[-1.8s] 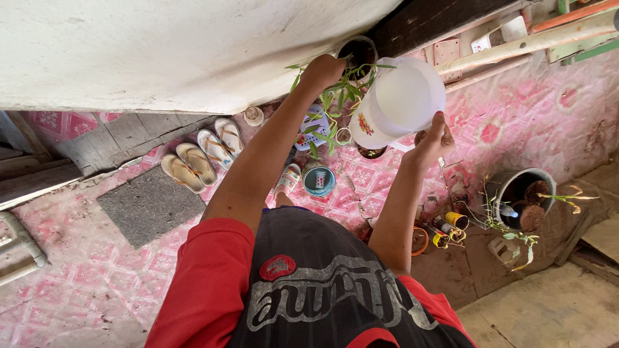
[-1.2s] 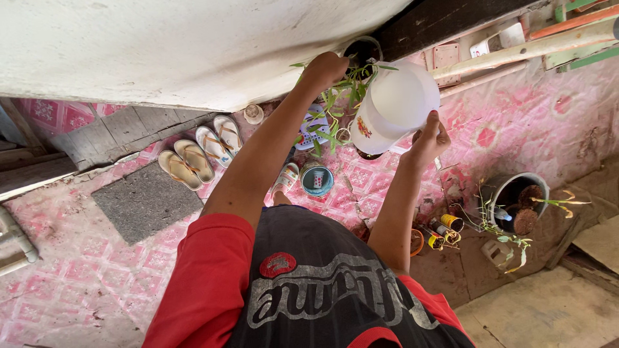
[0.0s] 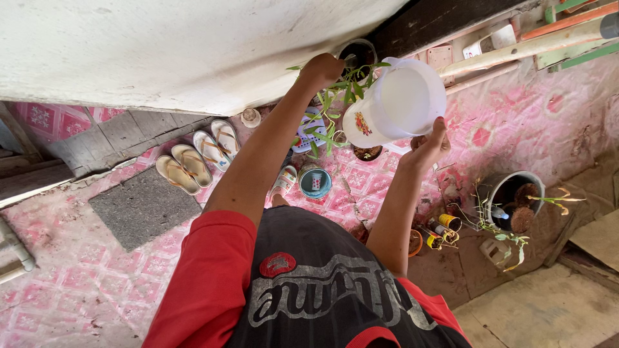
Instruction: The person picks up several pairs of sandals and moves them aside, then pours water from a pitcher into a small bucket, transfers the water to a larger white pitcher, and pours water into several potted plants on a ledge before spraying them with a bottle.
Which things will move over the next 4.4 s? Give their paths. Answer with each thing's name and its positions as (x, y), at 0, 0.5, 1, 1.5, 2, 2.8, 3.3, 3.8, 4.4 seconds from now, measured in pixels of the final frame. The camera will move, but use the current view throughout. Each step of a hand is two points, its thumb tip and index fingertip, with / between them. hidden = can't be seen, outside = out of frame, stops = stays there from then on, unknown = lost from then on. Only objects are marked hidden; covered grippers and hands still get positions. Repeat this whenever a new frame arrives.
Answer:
translucent white plastic pitcher: (397, 103) (409, 119) (413, 147) (365, 166) (237, 221) outside outside outside outside
left hand: (343, 61)/(332, 75) (343, 62)/(327, 78) (295, 83)/(287, 94) (261, 209)/(241, 178) (224, 288)/(164, 230) outside outside outside outside
right hand: (437, 118)/(429, 141) (454, 142)/(442, 163) (468, 172)/(441, 172) (443, 197)/(398, 164) (309, 197)/(307, 213) outside outside outside outside

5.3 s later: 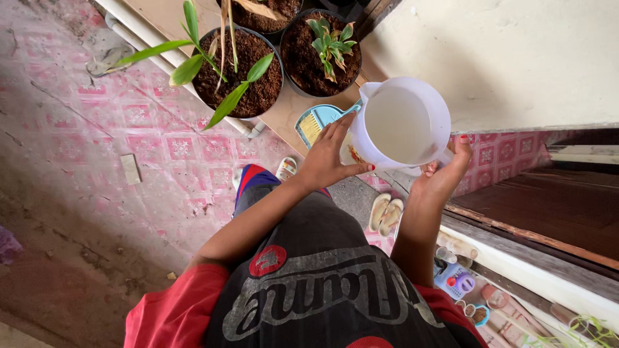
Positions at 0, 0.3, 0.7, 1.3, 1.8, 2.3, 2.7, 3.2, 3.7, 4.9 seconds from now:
translucent white plastic pitcher: (399, 126) (392, 110) (385, 105) (387, 103) (394, 96) (387, 96) (390, 105) (388, 108) (340, 133) (263, 143)
left hand: (372, 170)/(352, 112) (368, 155)/(347, 98) (359, 149)/(342, 94) (359, 147)/(343, 93) (366, 140)/(354, 85) (362, 141)/(344, 90) (364, 146)/(349, 93) (359, 154)/(338, 92) (307, 176)/(291, 126) (224, 173)/(236, 122)
right hand: (470, 139)/(446, 143) (461, 120)/(439, 130) (455, 112)/(431, 116) (459, 108)/(428, 118) (470, 98)/(437, 112) (462, 98)/(430, 112) (467, 113)/(437, 119) (471, 123)/(440, 121) (410, 141)/(389, 147) (304, 168)/(301, 171)

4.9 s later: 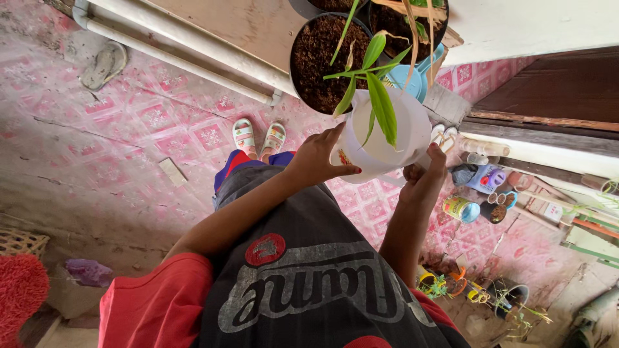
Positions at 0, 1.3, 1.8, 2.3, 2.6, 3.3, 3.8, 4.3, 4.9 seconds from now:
translucent white plastic pitcher: (383, 133) (386, 129) (397, 130) (404, 158) (374, 182) (276, 157) (269, 106) (259, 51) (264, 31)
left hand: (358, 173)/(344, 119) (361, 171)/(342, 118) (371, 171)/(353, 114) (361, 193)/(362, 128) (320, 208)/(341, 139) (216, 190)/(252, 113) (216, 143)/(254, 66) (203, 77)/(261, 17) (214, 51)/(268, 11)
right hand: (434, 148)/(428, 150) (444, 138)/(429, 147) (464, 149)/(439, 160) (480, 197)/(470, 175) (439, 237)/(434, 220) (321, 226)/(302, 214) (296, 159)/(279, 161) (276, 96)/(256, 110) (276, 68)/(259, 85)

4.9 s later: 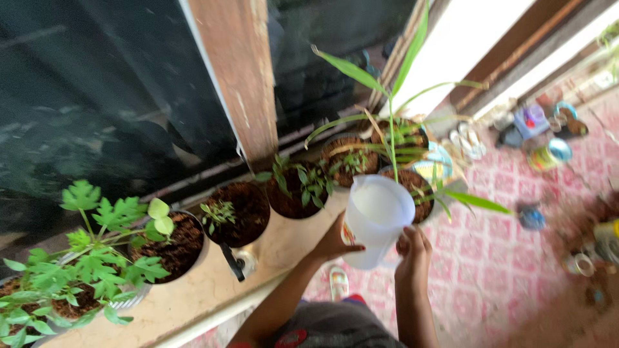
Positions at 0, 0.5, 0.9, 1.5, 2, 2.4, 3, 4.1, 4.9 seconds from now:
translucent white plastic pitcher: (376, 218) (383, 212) (382, 208) (385, 202) (387, 204) (387, 200) (368, 216) (357, 205) (360, 201)
left hand: (365, 251)/(354, 206) (371, 239)/(361, 204) (372, 234)/(359, 201) (373, 229)/(360, 198) (375, 230)/(364, 200) (377, 236)/(357, 195) (365, 257)/(336, 214) (357, 237)/(338, 209) (361, 234)/(339, 205)
right hand: (409, 228)/(411, 243) (412, 219)/(409, 219) (411, 210)/(408, 215) (417, 204)/(418, 219) (421, 205)/(421, 220) (428, 213)/(430, 225) (414, 227)/(414, 237) (391, 196)/(393, 208) (395, 195)/(400, 207)

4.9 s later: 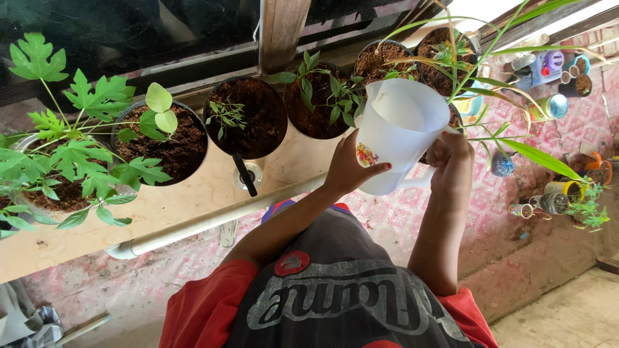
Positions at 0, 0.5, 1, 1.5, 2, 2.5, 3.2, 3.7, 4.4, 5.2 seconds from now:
translucent white plastic pitcher: (399, 132) (384, 140) (327, 155) (310, 150) (314, 147) (307, 144) (340, 150) (336, 204) (247, 242) (215, 214)
left hand: (392, 169)/(368, 132) (378, 189)/(341, 138) (337, 192)/(304, 159) (322, 180)/(289, 154) (325, 177)/(294, 152) (319, 173)/(289, 149) (344, 197)/(298, 155) (345, 256)/(295, 205) (258, 284)/(217, 229) (221, 257)/(202, 203)
right hand: (447, 134)/(447, 149) (440, 154)/(438, 164) (371, 150)/(373, 161) (347, 133)/(349, 144) (351, 127)/(354, 140) (345, 122)/(350, 136) (394, 160)/(398, 176) (392, 229)/(379, 214) (288, 269)/(285, 274) (232, 248)/(232, 257)

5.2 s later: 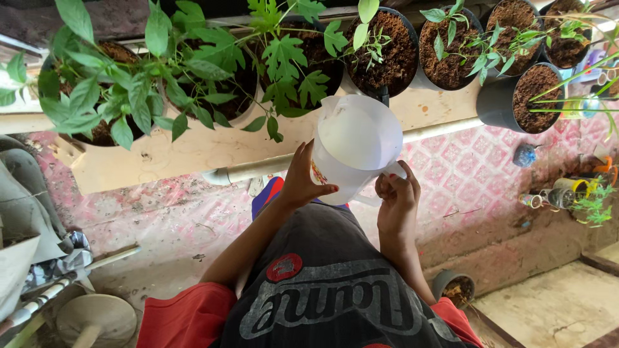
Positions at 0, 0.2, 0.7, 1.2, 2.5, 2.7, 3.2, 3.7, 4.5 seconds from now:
translucent white plastic pitcher: (354, 146) (350, 143) (344, 132) (345, 131) (382, 146) (378, 153) (342, 177) (291, 170) (267, 146)
left hand: (339, 190)/(315, 138) (335, 184)/(313, 135) (334, 168)/(314, 126) (334, 164)/(314, 124) (373, 201)/(330, 139) (373, 208)/(325, 152) (350, 225)/(295, 181) (288, 216)/(259, 164) (259, 182)/(240, 134)
right hand: (394, 175)/(392, 184) (390, 168)/(384, 171) (384, 143)/(378, 152) (385, 136)/(377, 146) (454, 180)/(436, 177) (449, 183)/(434, 186) (413, 193)/(394, 177) (347, 185)/(337, 186) (314, 152)/(309, 170)

